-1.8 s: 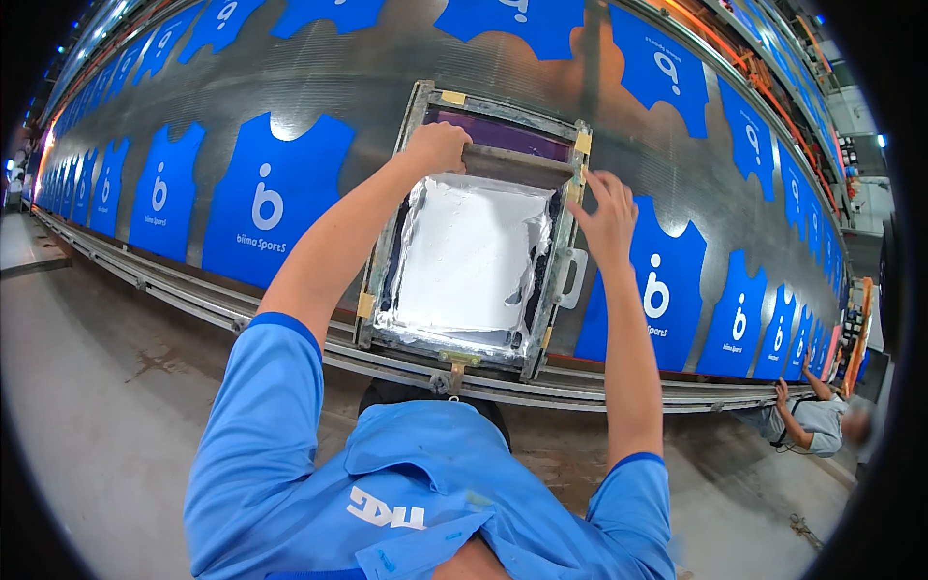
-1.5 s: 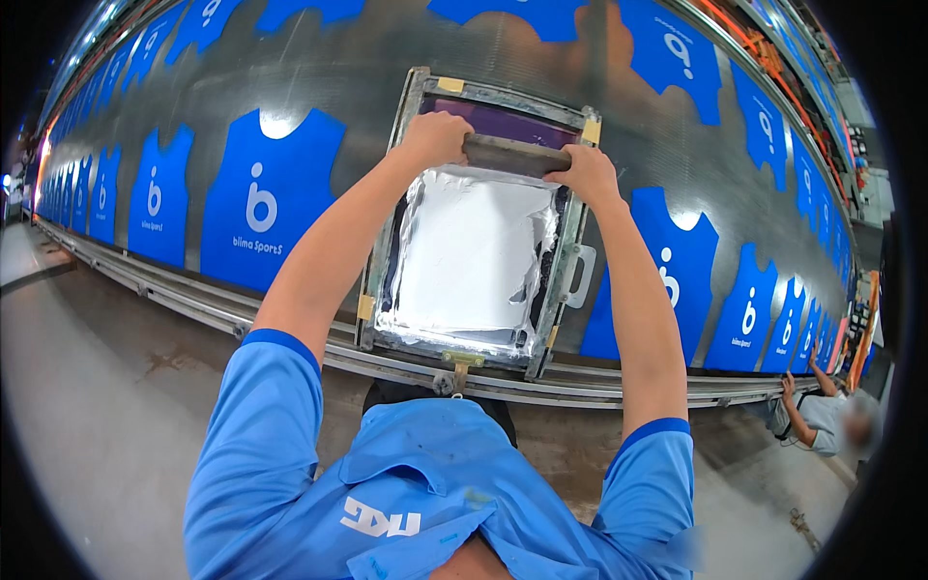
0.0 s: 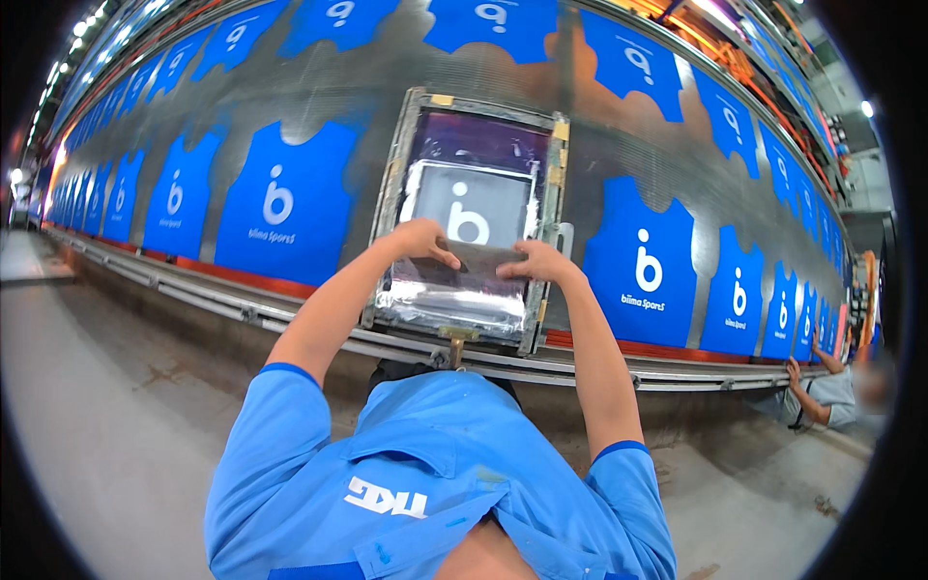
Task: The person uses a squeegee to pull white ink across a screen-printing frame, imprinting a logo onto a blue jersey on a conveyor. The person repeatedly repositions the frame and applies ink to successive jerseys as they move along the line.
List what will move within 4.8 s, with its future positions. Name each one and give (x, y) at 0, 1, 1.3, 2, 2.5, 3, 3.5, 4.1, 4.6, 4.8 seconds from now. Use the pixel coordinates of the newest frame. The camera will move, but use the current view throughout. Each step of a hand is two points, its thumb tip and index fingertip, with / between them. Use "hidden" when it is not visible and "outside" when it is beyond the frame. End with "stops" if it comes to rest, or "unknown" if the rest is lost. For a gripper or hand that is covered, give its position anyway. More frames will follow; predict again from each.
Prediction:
metal screen-printing frame: (470, 222) (488, 235) (492, 246) (464, 203) (462, 209) (480, 210) (480, 210) (480, 210) (484, 215) (476, 208)
ink-stained squeegee: (476, 265) (503, 258) (501, 359) (460, 296) (438, 307) (392, 334) (384, 316) (441, 280) (443, 273) (414, 290)
left hand: (459, 268)/(438, 249) (459, 265)/(476, 253) (454, 370)/(483, 354) (420, 301)/(426, 290) (395, 317)/(409, 297) (351, 338)/(374, 315) (346, 318)/(367, 298) (407, 284)/(414, 268) (404, 278)/(413, 258) (372, 297)/(387, 266)
right hand: (504, 269)/(517, 250) (584, 252)/(595, 244) (594, 255)/(600, 250) (556, 214)/(555, 212) (530, 222)/(537, 218) (530, 316)/(535, 310) (532, 351)/(538, 353) (564, 311)/(567, 324) (543, 216)/(551, 208) (521, 213)/(528, 202)

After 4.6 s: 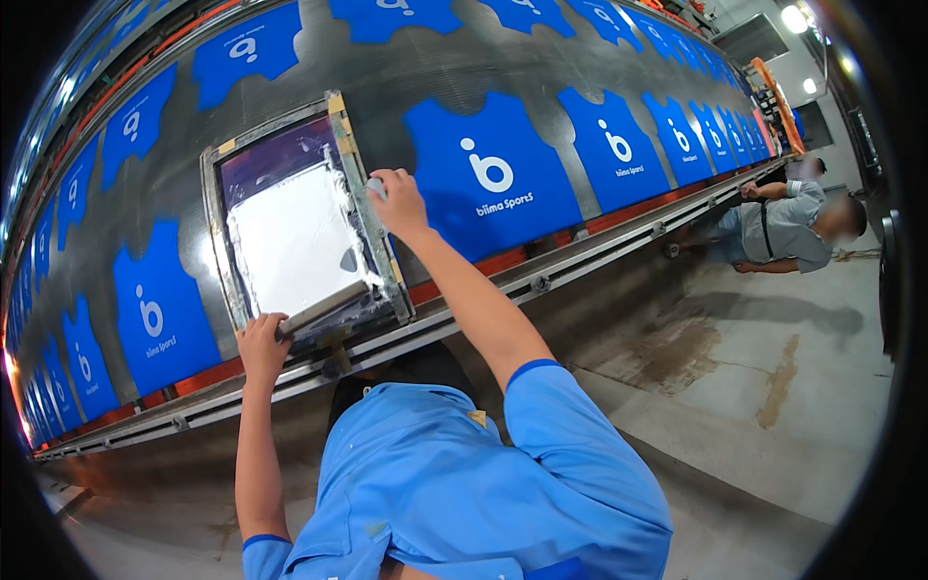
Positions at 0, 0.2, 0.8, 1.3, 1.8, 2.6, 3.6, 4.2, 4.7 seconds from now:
metal screen-printing frame: (300, 235) (290, 235) (274, 245) (274, 247) (291, 240) (291, 228) stops
ink-stained squeegee: (319, 312) (306, 344) (286, 410) (292, 398) (324, 349) (297, 174) (334, 227) (339, 278) (354, 225)
left hand: (288, 339)/(282, 316) (274, 375)/(265, 338) (247, 435)/(249, 405) (257, 428)/(256, 398) (283, 386)/(286, 359) (259, 212)/(258, 193) (292, 255)/(294, 239) (325, 301)/(304, 287) (331, 250)/(308, 242)
right hand: (372, 194)/(375, 180) (350, 206)/(350, 192) (334, 245)/(333, 234) (341, 242)/(346, 234) (361, 200)/(361, 199) (404, 176)/(400, 150) (375, 216)/(380, 202) (375, 274)/(376, 248) (393, 194)/(398, 187)

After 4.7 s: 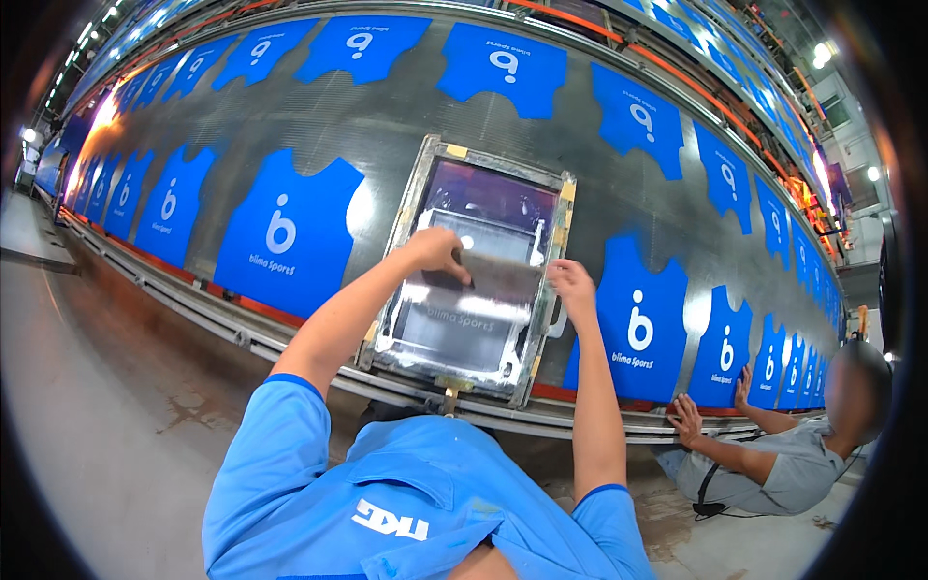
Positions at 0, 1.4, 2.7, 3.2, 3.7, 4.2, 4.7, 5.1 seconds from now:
metal screen-printing frame: (471, 268) (434, 261) (517, 253) (506, 253) stops
ink-stained squeegee: (496, 275) (419, 371) (540, 271) (535, 166) (536, 183) (519, 339) (527, 326) (556, 193)
left hand: (465, 282)/(448, 259) (378, 376)/(373, 357) (494, 275)/(499, 263) (497, 173)/(500, 157) (498, 185)/(498, 172) (482, 333)/(482, 321) (510, 340)/(485, 307) (532, 206)/(512, 181)
right hand: (543, 276)/(548, 270) (558, 265)/(554, 262) (616, 252)/(613, 250) (570, 182)/(574, 162) (566, 198)/(577, 190) (568, 345)/(571, 332) (548, 344)/(569, 325) (631, 249)/(636, 247)

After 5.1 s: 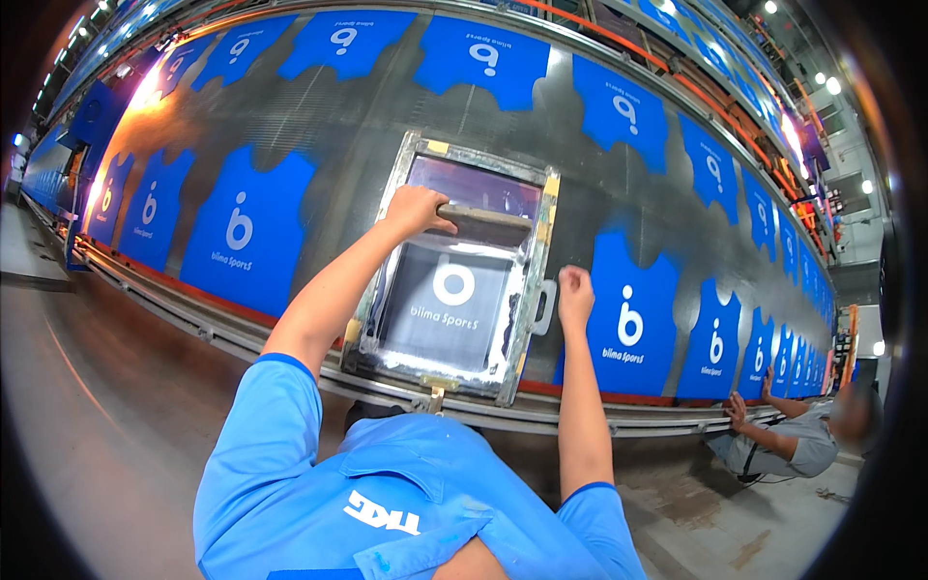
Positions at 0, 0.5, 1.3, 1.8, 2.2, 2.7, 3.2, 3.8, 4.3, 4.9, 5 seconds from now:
metal screen-printing frame: (457, 268) (449, 261) (450, 278) (408, 259) (395, 252) (392, 260) (393, 261) (377, 270) (366, 266) (349, 287) (344, 290)
ink-stained squeegee: (476, 223) (469, 223) (442, 382) (392, 368) (383, 369) (320, 266) (278, 272) (151, 340) (161, 357) (196, 301) (208, 275)
left hand: (451, 237)/(435, 213) (430, 239)/(441, 223) (401, 386)/(401, 374) (350, 369)/(355, 355) (332, 363)/(343, 357) (305, 314)/(287, 300) (244, 287)/(267, 290) (153, 346)/(172, 357) (179, 373)/(182, 386) (202, 346)/(207, 321) (222, 326)/(219, 299)
right hand: (553, 271)/(561, 268) (536, 273)/(539, 267) (546, 291)/(542, 286) (514, 282)/(512, 277) (507, 277)/(507, 272) (505, 270)/(504, 265) (500, 275)/(498, 268) (520, 273)/(518, 266) (519, 272)/(521, 264) (491, 263)/(491, 258) (492, 262)/(491, 257)

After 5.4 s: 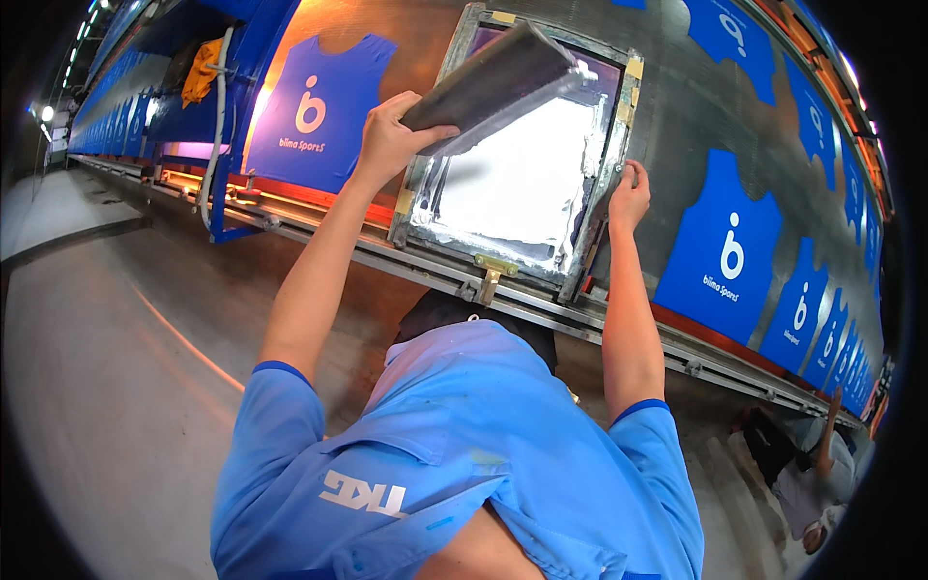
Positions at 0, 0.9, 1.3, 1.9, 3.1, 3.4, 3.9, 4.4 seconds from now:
metal screen-printing frame: (519, 149) (556, 163) (556, 163) (556, 163) (537, 178) (559, 175) (566, 166) (540, 162)
ink-stained squeegee: (490, 90) (573, 137) (571, 147) (524, 235) (560, 132) (577, 162) (560, 253) (521, 239)
left hand: (450, 132)/(437, 109) (537, 138)/(543, 118) (529, 145)/(530, 131) (487, 227)/(484, 215) (539, 139)/(542, 119) (546, 168)/(552, 151) (518, 249)/(532, 237) (480, 232)/(488, 214)
right hand: (630, 165)/(628, 162) (606, 164)/(619, 150) (600, 169)/(617, 162) (563, 248)/(569, 240) (608, 203)/(610, 200) (642, 190)/(642, 188) (665, 174)/(662, 171) (624, 180)/(619, 178)

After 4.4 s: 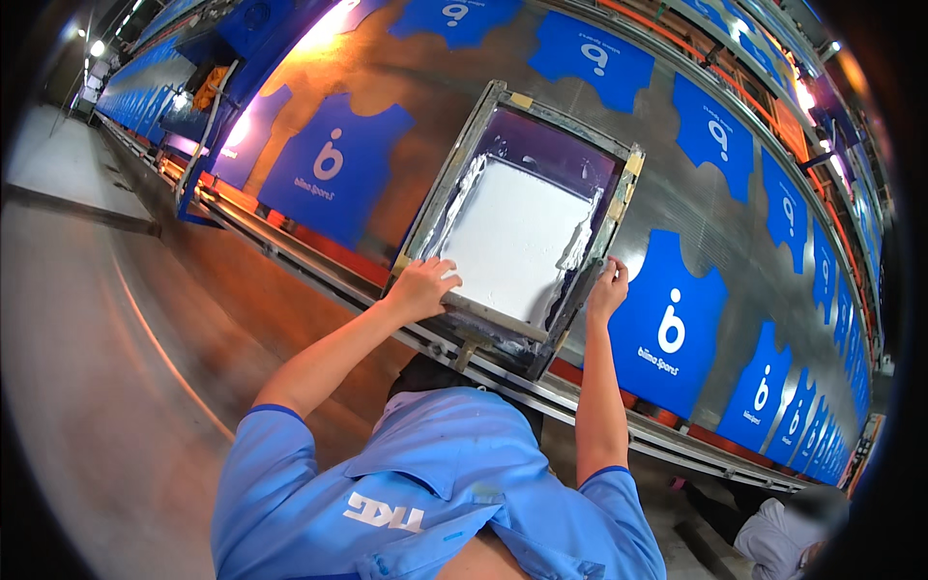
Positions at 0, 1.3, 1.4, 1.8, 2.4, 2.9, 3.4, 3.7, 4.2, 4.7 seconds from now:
metal screen-printing frame: (519, 229) (516, 225) (516, 225) (516, 225) (516, 225) (516, 225) (511, 263) (540, 243) (529, 227) (491, 230)
ink-stained squeegee: (490, 318) (563, 198) (568, 197) (529, 256) (504, 282) (550, 238) (549, 240) (544, 284) (515, 316) (474, 324)
left hand: (445, 304)/(457, 285) (514, 192)/(522, 169) (517, 192)/(522, 173) (484, 245)/(487, 235) (485, 291)/(468, 261) (526, 243)/(511, 214) (515, 234)/(528, 217) (499, 278)/(515, 270) (470, 307)/(481, 293) (426, 305)/(440, 298)
right hand: (613, 261)/(608, 258) (596, 226)/(617, 211) (596, 227)/(619, 218) (564, 280)/(584, 274) (522, 307)/(546, 297) (607, 287)/(616, 286) (597, 305)/(598, 300) (634, 268)/(636, 265) (639, 253)/(636, 251) (597, 266)/(595, 264)

